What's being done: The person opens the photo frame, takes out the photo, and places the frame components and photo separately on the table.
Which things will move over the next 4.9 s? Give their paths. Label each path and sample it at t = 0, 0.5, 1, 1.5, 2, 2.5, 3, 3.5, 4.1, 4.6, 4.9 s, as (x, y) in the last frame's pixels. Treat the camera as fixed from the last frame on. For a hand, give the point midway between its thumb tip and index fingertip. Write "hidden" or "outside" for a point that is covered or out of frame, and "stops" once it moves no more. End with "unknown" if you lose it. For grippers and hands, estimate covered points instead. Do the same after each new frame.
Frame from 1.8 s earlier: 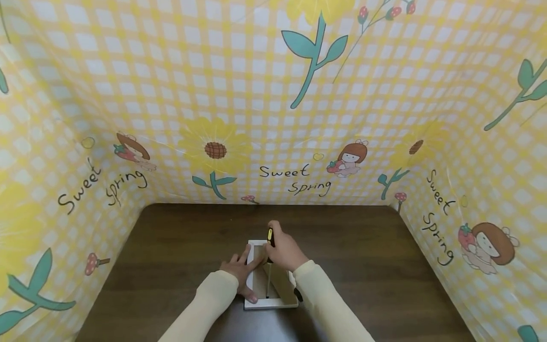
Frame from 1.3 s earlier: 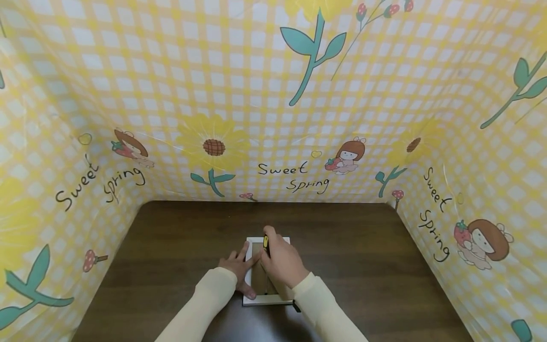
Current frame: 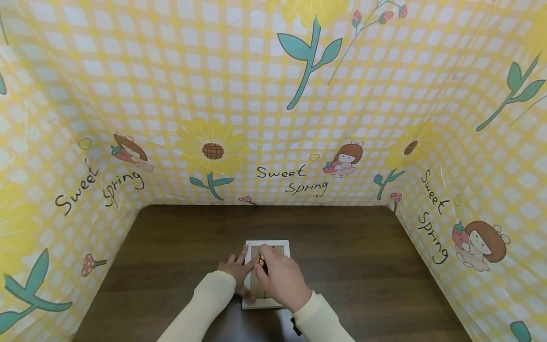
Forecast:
black and yellow screwdriver: (264, 268) (262, 272) (266, 269) (270, 266) (278, 258) (278, 275) (280, 271) (279, 272) (278, 276) (277, 269) (276, 275)
right hand: (249, 260) (248, 266) (249, 262) (254, 258) (271, 256) (271, 281) (270, 285) (268, 286) (268, 287) (268, 281) (265, 285)

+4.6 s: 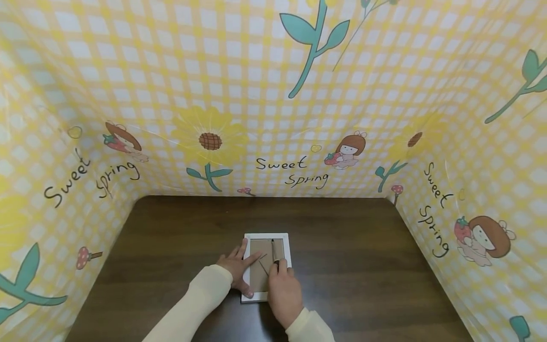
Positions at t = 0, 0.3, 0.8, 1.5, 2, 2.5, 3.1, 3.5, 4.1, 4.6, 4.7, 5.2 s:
black and yellow screwdriver: (276, 263) (275, 268) (276, 264) (277, 248) (277, 234) (276, 225) (277, 223) (281, 242) (278, 264) (276, 253) (277, 251) (277, 246)
right hand: (267, 275) (264, 278) (265, 270) (268, 243) (267, 226) (266, 222) (260, 213) (272, 235) (268, 275) (265, 262) (269, 257) (273, 250)

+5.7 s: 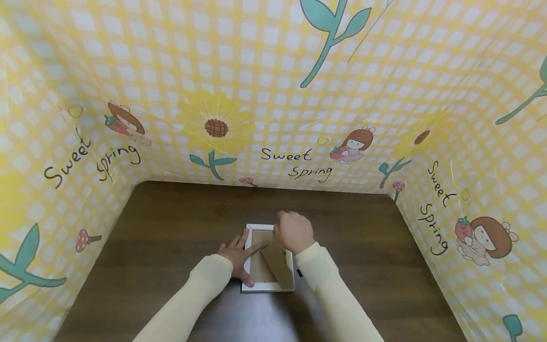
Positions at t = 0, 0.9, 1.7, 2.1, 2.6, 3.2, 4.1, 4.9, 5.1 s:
white photo frame: (268, 257) (268, 258) hidden hidden (268, 258) (276, 252) stops
black and yellow screwdriver: (280, 229) (282, 221) (280, 221) (286, 239) (288, 253) (295, 267) (287, 264) stops
right hand: (272, 225) (270, 212) (267, 206) (282, 223) (281, 255) (282, 278) (272, 278) (269, 281) (267, 282)

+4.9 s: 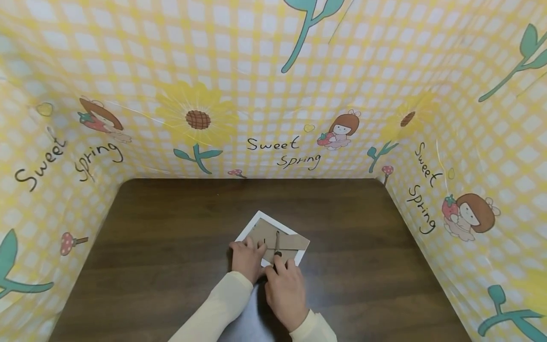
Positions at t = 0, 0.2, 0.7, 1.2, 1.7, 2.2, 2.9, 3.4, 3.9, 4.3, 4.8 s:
black and yellow screwdriver: (278, 255) (276, 255) (275, 258) (275, 259) (275, 257) (275, 252) (279, 237) (282, 233) (282, 224) (282, 222) (284, 229)
right hand: (261, 273) (259, 273) (261, 271) (260, 273) (259, 269) (259, 259) (267, 244) (272, 233) (272, 226) (271, 220) (272, 231)

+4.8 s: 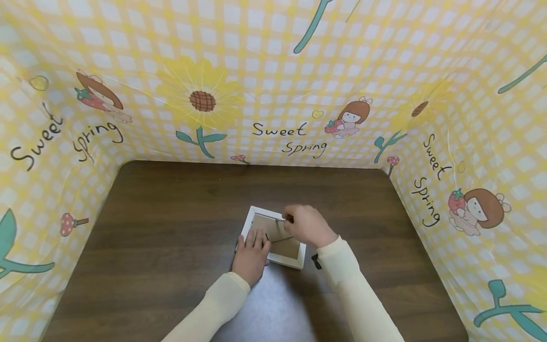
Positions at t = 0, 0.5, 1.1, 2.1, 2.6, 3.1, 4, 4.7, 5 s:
white photo frame: (273, 237) (275, 236) (267, 241) (255, 242) stops
black and yellow screwdriver: (289, 219) (306, 241) (333, 250) (331, 242) (329, 246) stops
left hand: (259, 249) (259, 249) (238, 238) (221, 233) (227, 219) (225, 222) unknown
right hand: (276, 221) (298, 242) (326, 253) (319, 245) (276, 231) (265, 232) (265, 230) (270, 235) (268, 242)

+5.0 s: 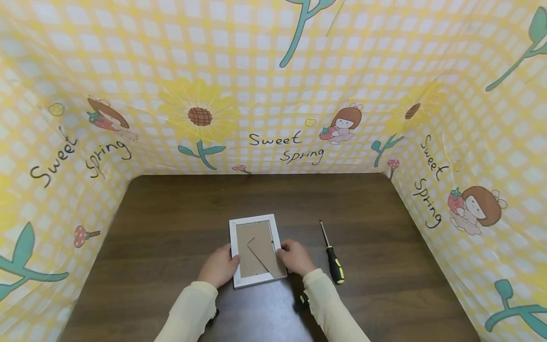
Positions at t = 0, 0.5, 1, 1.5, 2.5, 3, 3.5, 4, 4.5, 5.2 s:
white photo frame: (256, 250) (256, 243) (256, 236) (264, 222) (275, 212) (274, 221) (266, 217) (262, 218) (266, 222) (272, 226)
left hand: (227, 248) (228, 242) (230, 233) (260, 250) (244, 236) (236, 243) (236, 245) (237, 247) (241, 251) (246, 248)
right hand: (269, 248) (267, 247) (261, 244) (265, 235) (257, 232) (258, 238) (271, 230) (274, 235) (277, 239) (283, 237)

